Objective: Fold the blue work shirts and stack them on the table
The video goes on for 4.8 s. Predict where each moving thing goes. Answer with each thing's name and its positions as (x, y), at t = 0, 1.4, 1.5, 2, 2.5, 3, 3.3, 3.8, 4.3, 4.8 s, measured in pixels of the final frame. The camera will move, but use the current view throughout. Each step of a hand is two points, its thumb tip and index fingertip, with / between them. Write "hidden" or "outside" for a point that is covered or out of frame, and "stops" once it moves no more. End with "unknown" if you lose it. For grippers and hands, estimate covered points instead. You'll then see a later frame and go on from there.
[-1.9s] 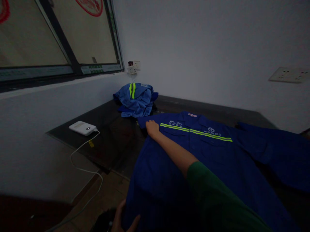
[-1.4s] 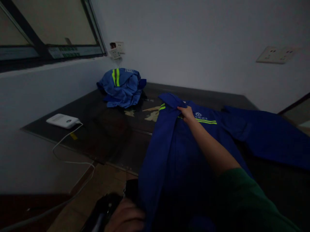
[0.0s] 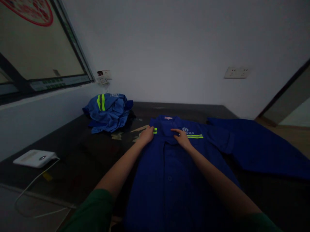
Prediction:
blue work shirt with reflective stripes: (179, 168) (178, 166) (178, 166) (180, 165) (181, 166) (181, 165) (181, 166) (182, 166) (179, 173) (183, 173)
left hand: (151, 132)/(154, 131) (163, 125)/(162, 119) (164, 125)/(163, 119) (161, 121)/(163, 117) (162, 145)/(164, 144) (164, 143)/(163, 144) (164, 145)/(166, 144) (160, 140)/(163, 133) outside outside
right hand: (176, 137)/(170, 130) (178, 133)/(180, 132) (179, 134)/(180, 131) (176, 137)/(175, 132) (166, 146)/(165, 147) (165, 154)/(165, 151) (169, 155)/(166, 149) (166, 155)/(162, 148) (166, 145)/(166, 145) (164, 145)/(166, 146)

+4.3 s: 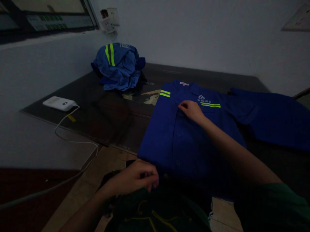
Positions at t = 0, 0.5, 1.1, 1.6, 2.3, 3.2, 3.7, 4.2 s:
blue work shirt with reflective stripes: (191, 129) (192, 132) (194, 136) (193, 136) (192, 134) (193, 136) (187, 129) (191, 127)
left hand: (160, 179)/(158, 188) (152, 173)/(159, 173) (145, 193)/(154, 182) (159, 200)/(168, 186) (150, 180)/(147, 170) (158, 163)/(163, 159) (174, 160)/(182, 142) (177, 110)/(179, 104)
right hand: (179, 107)/(179, 107) (177, 108)/(178, 109) (177, 108)/(178, 108) (177, 108)/(178, 108) (177, 108)/(178, 108) (177, 106)/(177, 106) (163, 111)/(166, 102) (176, 115)/(176, 106)

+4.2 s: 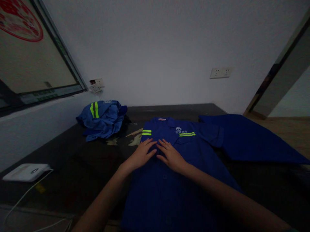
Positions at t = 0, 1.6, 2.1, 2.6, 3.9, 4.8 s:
blue work shirt with reflective stripes: (173, 164) (172, 166) (174, 170) (168, 177) (157, 164) (158, 159)
left hand: (156, 151)/(158, 143) (212, 136)/(207, 126) (199, 124)/(198, 124) (166, 115)/(167, 112) (153, 142)/(156, 133) (155, 143)/(157, 142)

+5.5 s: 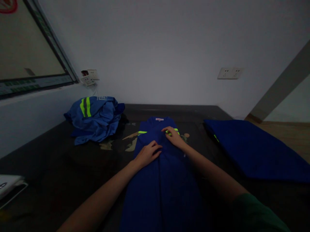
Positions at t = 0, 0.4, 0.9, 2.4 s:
right hand: (166, 134)/(162, 131) (168, 126)/(168, 122) (167, 121)/(168, 121) (161, 148)/(160, 145)

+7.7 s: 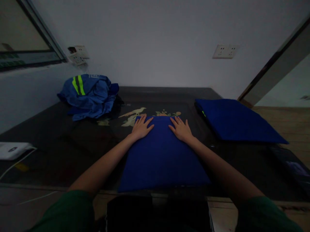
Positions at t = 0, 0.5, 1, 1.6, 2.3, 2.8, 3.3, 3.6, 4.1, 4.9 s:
blue work shirt with reflective stripes: (161, 147) (160, 148) (160, 152) (161, 151) (162, 154) (161, 154) (161, 153) (162, 155) (161, 153) (162, 152)
left hand: (153, 125)/(152, 118) (153, 159)/(157, 146) (163, 178)/(167, 164) (120, 188)/(121, 170) (125, 197)/(125, 179) (125, 198)/(122, 188) (126, 194)/(125, 185) (128, 189)/(130, 177) (160, 186)/(162, 167) (137, 135)/(135, 129)
right hand: (169, 126)/(171, 119) (174, 157)/(172, 143) (165, 176)/(162, 157) (212, 185)/(209, 170) (205, 193)/(204, 177) (206, 191)/(206, 183) (204, 188)/(203, 181) (204, 184)/(198, 177) (170, 186)/(169, 165) (208, 184)/(204, 167)

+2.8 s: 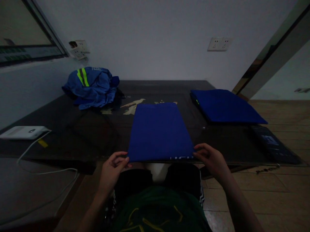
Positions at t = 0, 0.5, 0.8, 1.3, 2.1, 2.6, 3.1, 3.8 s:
blue work shirt with reflective stripes: (158, 129) (158, 129) (159, 129) (158, 130) (159, 130) (157, 132) (173, 129) (239, 93)
left hand: (131, 157)/(127, 154) (131, 155)/(130, 152) (133, 151)/(134, 145) (158, 153)/(159, 139) (138, 118)/(136, 114) (140, 112)/(140, 107) (150, 121)/(150, 120) (208, 80)/(208, 78)
right hand: (193, 153)/(194, 149) (192, 151)/(192, 149) (191, 147)/(187, 144) (166, 153)/(165, 139) (194, 145)/(193, 138) (184, 138)/(180, 127) (204, 121)/(194, 107) (284, 77)/(277, 70)

